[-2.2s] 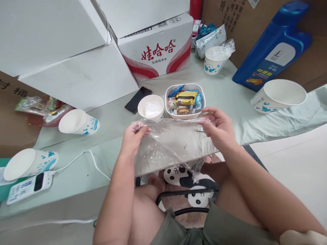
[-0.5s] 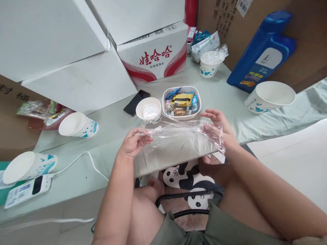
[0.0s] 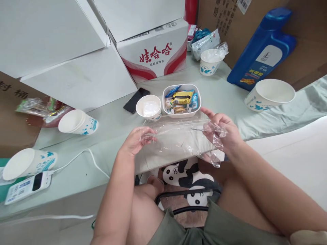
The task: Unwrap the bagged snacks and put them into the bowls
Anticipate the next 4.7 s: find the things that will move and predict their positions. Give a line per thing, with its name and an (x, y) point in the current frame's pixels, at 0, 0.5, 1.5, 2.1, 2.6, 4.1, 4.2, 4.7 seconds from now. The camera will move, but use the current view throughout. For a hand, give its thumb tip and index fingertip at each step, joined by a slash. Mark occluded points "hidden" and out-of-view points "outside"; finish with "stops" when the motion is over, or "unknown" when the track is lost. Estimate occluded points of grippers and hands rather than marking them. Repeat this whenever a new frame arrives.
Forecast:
clear plastic wrap: (181, 138) (174, 136) (173, 132) (176, 140) (175, 130) (178, 132) (180, 133) (177, 134)
left hand: (152, 127)/(152, 133) (152, 136)/(153, 123) (175, 133)/(172, 133) (159, 129)/(160, 131) (166, 134)/(160, 117) (168, 131)/(168, 129) (175, 134)/(175, 128) (178, 134)/(175, 126)
right hand: (209, 124)/(215, 127) (201, 139)/(196, 134) (182, 130)/(179, 128) (193, 126)/(189, 126) (184, 130)/(187, 128) (178, 138)/(178, 139) (178, 138)/(176, 138) (180, 134)/(180, 125)

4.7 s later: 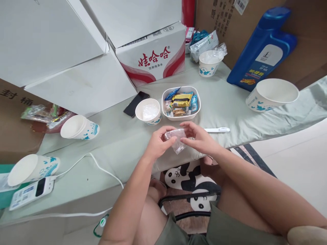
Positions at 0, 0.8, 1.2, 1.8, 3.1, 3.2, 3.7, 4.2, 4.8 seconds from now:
clear plastic wrap: hidden hidden hidden hidden hidden hidden hidden (91, 140) (150, 133)
bunch of red and green snack packets: hidden hidden hidden hidden hidden hidden hidden (95, 145) (150, 135)
white utility knife: (216, 130) (216, 130) (216, 130) (216, 130) (216, 130) (216, 130) (216, 130) (216, 130) (208, 132)
left hand: (177, 138)/(174, 129) (147, 111)/(151, 109) (151, 102)/(153, 100) (131, 126)/(137, 134) (55, 152)/(64, 149) (57, 152)/(64, 149) (42, 159)/(57, 153) (93, 148)/(99, 139) (153, 142)/(147, 130)
right hand: (180, 138)/(180, 128) (185, 127)/(188, 131) (186, 123)/(188, 127) (171, 127)/(178, 140) unknown

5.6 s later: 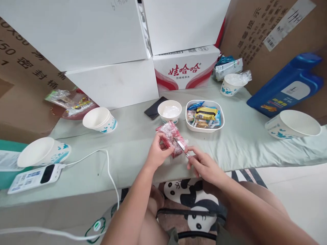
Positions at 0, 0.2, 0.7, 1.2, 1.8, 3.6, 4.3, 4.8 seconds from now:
clear plastic wrap: (170, 135) (166, 133) (176, 149) (176, 147) (183, 146) hidden (161, 143) (173, 143)
bunch of red and green snack packets: (171, 137) (167, 136) (176, 151) (176, 149) (184, 146) (171, 166) (210, 146) (210, 124)
white utility knife: (183, 149) (191, 155) (213, 143) (219, 144) stops
left hand: (175, 148)/(166, 141) (172, 144)/(160, 138) (167, 144)/(162, 138) (166, 145)/(167, 145) (163, 147)/(161, 139) unknown
right hand: (188, 157)/(182, 154) (198, 162)/(192, 159) (213, 146)/(210, 142) (189, 154)/(184, 153) (206, 149)/(200, 143) (181, 157)/(177, 157) (199, 156)/(198, 146) unknown

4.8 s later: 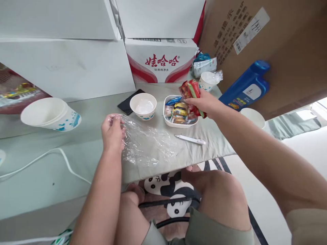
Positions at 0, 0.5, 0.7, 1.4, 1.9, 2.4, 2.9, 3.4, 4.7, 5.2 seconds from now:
clear plastic wrap: (148, 142) (148, 143) (149, 143) (151, 145) (147, 158) (152, 155) (150, 153) (167, 141) (171, 146) (167, 146)
bunch of red and green snack packets: (184, 121) (185, 106) (187, 106) (190, 108) stops
left hand: (119, 116)/(120, 117) (122, 115)/(120, 118) (125, 115)/(124, 117) (131, 117)/(127, 120) (127, 128)/(122, 138) (124, 121)/(122, 130) (124, 123)/(125, 127) (139, 134)/(135, 126) (136, 128)/(136, 133) (149, 140)/(149, 123)

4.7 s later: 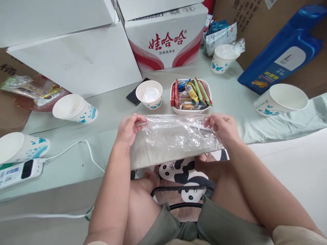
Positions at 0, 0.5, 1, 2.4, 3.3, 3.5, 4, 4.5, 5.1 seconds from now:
clear plastic wrap: (178, 133) (174, 133) (184, 132) (175, 129) (172, 123) (169, 120) (134, 98) hidden hidden
left hand: (141, 116)/(142, 121) (154, 127)/(153, 110) (173, 120)/(174, 117) (174, 130)/(171, 126) (164, 121)/(154, 111) (159, 118)/(160, 119) (137, 98)/(129, 92) (157, 91)/(156, 98) (195, 110)/(193, 85)
right hand: (209, 115)/(212, 123) (210, 128)/(213, 113) (190, 124)/(189, 123) (183, 130)/(184, 129) (182, 125)/(182, 118) (175, 124)/(176, 118) (186, 123)/(188, 119) (201, 110)/(202, 97) (203, 109)/(199, 98)

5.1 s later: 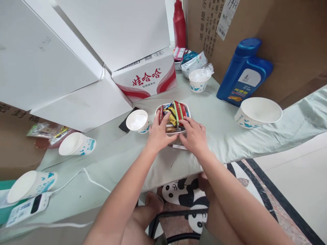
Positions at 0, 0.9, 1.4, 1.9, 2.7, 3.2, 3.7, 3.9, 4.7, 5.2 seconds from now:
bunch of red and green snack packets: (178, 112) (209, 87) (206, 75) (206, 72) (206, 72) (206, 72) (206, 72) (206, 72) hidden hidden
white rectangular snack bowl: (173, 118) (201, 94) (198, 83) (198, 80) stops
white paper bowl with blue pattern: (138, 121) (138, 121) (138, 121) (138, 121) (175, 111) (202, 96) (204, 87) (206, 93) (206, 93) hidden
left hand: (176, 134)/(170, 112) (209, 106)/(205, 90) (207, 92)/(201, 78) (199, 90)/(198, 82) (177, 123)/(173, 114) (205, 104)/(200, 97) (209, 95)/(201, 88) (203, 98)/(194, 87) (91, 161)/(103, 149) (60, 177)/(64, 178)
right hand: (182, 132)/(178, 122) (201, 127)/(204, 113) (197, 129)/(197, 116) (190, 128)/(189, 114) (175, 129)/(177, 116) (199, 116)/(204, 104) (200, 112)/(204, 102) (197, 111)/(201, 101) (115, 200)/(99, 188) (73, 156)/(76, 154)

